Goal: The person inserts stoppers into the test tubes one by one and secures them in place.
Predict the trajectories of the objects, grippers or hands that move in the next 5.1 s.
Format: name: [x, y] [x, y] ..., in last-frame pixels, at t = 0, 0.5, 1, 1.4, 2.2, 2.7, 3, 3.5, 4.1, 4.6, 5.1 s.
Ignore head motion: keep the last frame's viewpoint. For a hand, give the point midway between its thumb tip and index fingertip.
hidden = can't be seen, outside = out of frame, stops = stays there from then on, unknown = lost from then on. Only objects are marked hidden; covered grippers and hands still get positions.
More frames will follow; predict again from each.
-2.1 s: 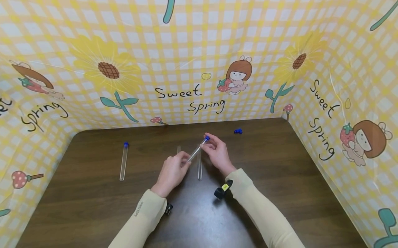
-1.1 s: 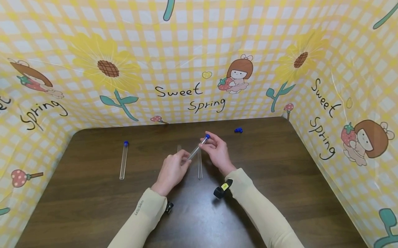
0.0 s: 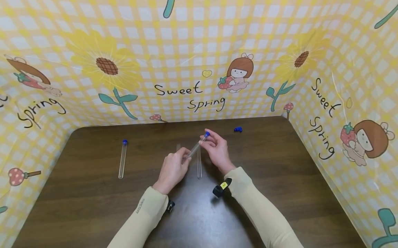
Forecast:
clear test tube: [195, 149] [193, 149] [191, 149] [187, 148] [176, 148] [170, 148] [166, 148] [159, 147] [147, 148] [138, 149] [126, 149]
blue stopper: [207, 134] [206, 135] [204, 136] [200, 134] [187, 133] [182, 133] [177, 133] [169, 132] [155, 131] [145, 131] [132, 131]
left hand: [185, 156] [183, 155] [180, 156] [176, 155] [165, 155] [159, 155] [155, 156] [149, 155] [138, 155] [130, 157] [119, 157]
right hand: [196, 135] [195, 135] [193, 137] [197, 136] [208, 134] [215, 133] [220, 132] [225, 130] [230, 130] [233, 129] [234, 129]

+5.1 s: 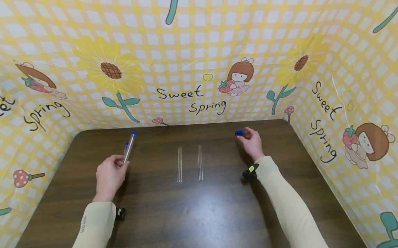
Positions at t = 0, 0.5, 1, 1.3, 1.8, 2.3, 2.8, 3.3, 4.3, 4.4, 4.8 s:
clear test tube: [128, 152] [117, 154] [115, 158] [114, 161] stops
blue stopper: [134, 134] [122, 136] [120, 141] [118, 143] stops
left hand: [121, 159] [112, 161] [109, 164] [107, 165] [107, 166] [106, 164] [106, 155] [114, 148] [135, 147] [137, 147] [145, 149]

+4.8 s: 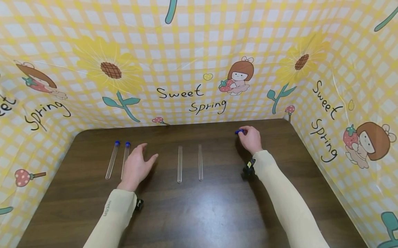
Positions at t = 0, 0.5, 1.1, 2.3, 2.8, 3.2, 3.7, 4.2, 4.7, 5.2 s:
blue stopper: [243, 131] [240, 131] [237, 131] [235, 133] [236, 134] [236, 134] [236, 134] [235, 133] [233, 134] [229, 133]
left hand: [145, 148] [156, 151] [164, 156] [176, 165] [176, 166] [173, 162] [171, 161] [173, 162] stops
right hand: [232, 130] [230, 130] [227, 131] [226, 133] [227, 134] [227, 134] [226, 133] [226, 133] [224, 133] [220, 133]

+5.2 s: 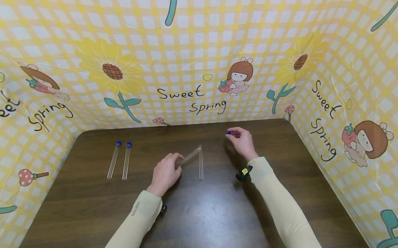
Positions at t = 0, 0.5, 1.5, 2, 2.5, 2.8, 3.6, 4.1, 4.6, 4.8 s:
clear test tube: [187, 159] [186, 159] [187, 158] [188, 158] [190, 158] [190, 158] [191, 159] [193, 157] stops
blue stopper: [229, 133] [224, 134] [216, 137] [213, 140] [211, 141] [210, 143] [206, 145] [208, 142] stops
left hand: [175, 162] [174, 163] [178, 161] [179, 161] [181, 160] [181, 160] [182, 161] stops
right hand: [220, 133] [216, 133] [208, 137] [205, 139] [203, 141] [202, 142] [200, 142] stops

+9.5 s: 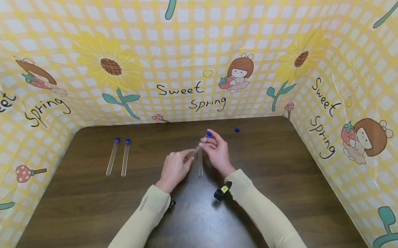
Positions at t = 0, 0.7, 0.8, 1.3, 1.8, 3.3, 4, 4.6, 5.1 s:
clear test tube: [197, 149] [196, 149] [196, 149] [197, 149] [196, 149] [185, 148] [177, 149] [170, 150] [164, 152]
blue stopper: [209, 134] [209, 134] [209, 134] [209, 135] [209, 136] [194, 133] [184, 134] [176, 136] [170, 137]
left hand: [187, 153] [188, 153] [188, 153] [188, 153] [188, 154] [177, 154] [170, 156] [163, 156] [157, 158]
right hand: [197, 136] [197, 136] [197, 136] [198, 136] [197, 137] [203, 137] [209, 136] [213, 135] [216, 135]

